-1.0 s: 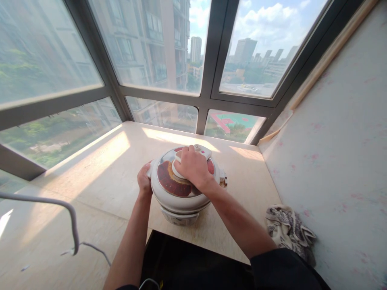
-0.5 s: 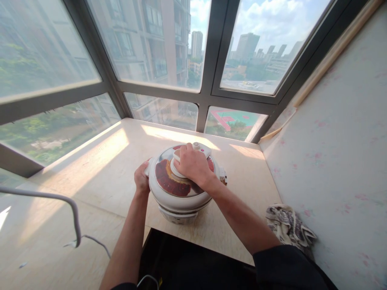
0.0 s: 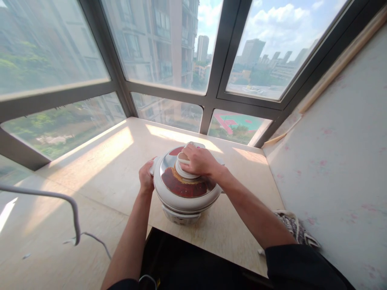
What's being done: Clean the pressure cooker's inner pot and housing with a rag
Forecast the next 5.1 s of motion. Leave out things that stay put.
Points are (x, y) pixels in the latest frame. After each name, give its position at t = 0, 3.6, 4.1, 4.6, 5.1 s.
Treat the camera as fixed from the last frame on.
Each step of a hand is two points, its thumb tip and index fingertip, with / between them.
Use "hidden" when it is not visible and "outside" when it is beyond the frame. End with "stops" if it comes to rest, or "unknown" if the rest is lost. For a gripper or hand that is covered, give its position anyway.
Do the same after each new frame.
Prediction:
gold and white pressure cooker housing: (184, 197) (276, 221) (279, 224) stops
white and maroon cooker lid: (187, 175) (294, 203) (297, 207) stops
left hand: (154, 161)/(161, 159) (243, 192)/(242, 186) (206, 201)/(205, 198) (204, 206)/(206, 204) (203, 207)/(205, 206)

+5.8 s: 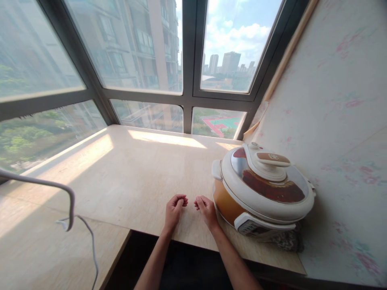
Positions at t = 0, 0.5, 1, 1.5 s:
left hand: (184, 198)/(185, 197) (183, 200)/(185, 199) (202, 195)/(202, 191) (221, 174)/(216, 185)
right hand: (197, 196)/(195, 206) (214, 220)/(208, 227) (303, 222)/(299, 212) (315, 194)/(301, 183)

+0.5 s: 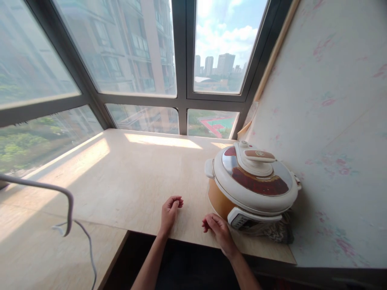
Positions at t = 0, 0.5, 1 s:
left hand: (179, 200)/(181, 198) (195, 193)/(196, 190) (212, 172)/(209, 182)
right hand: (208, 217)/(203, 224) (289, 213)/(287, 205) (299, 187)/(288, 178)

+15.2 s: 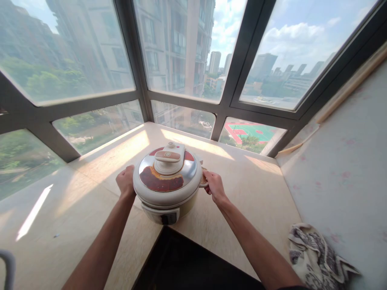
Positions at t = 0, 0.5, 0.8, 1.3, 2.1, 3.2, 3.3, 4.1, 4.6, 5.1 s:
gold and white pressure cooker housing: (169, 194) (222, 208) (229, 209) (228, 210) (228, 212) (228, 209) (228, 207) (228, 203) stops
white and maroon cooker lid: (167, 172) (224, 183) (230, 184) (236, 186) (229, 186) (272, 148) (272, 150) (258, 173) (257, 177) (260, 178)
right hand: (202, 171)/(206, 179) (258, 182)/(259, 191) (264, 185)/(264, 195) (257, 170)/(250, 165) (222, 168)/(228, 160) (278, 129)/(282, 138) (278, 133)/(283, 139) (259, 162)/(262, 163) (257, 167)/(260, 166) (257, 166)/(265, 164)

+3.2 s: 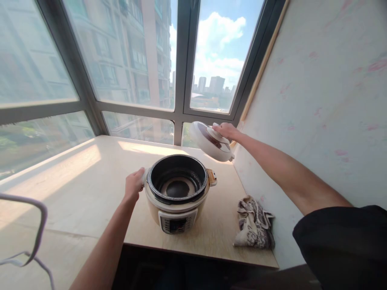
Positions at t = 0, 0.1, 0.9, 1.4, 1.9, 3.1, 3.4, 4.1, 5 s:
gold and white pressure cooker housing: (177, 198) (177, 197) (178, 193) (178, 190) (179, 191) (156, 195) stops
white and maroon cooker lid: (212, 141) (214, 144) (214, 167) (214, 170) (216, 170) stops
black inner pot: (178, 179) (178, 179) (178, 179) (178, 179) (178, 179) (178, 179) (154, 178) (153, 164) (234, 199)
right hand: (212, 126)/(218, 133) (213, 129)/(220, 134) (212, 157)/(216, 158) (212, 162)/(215, 160) (211, 160)/(217, 158) (184, 162)/(181, 162) (175, 165)/(177, 171) (183, 153)/(186, 141) (260, 197)/(263, 184)

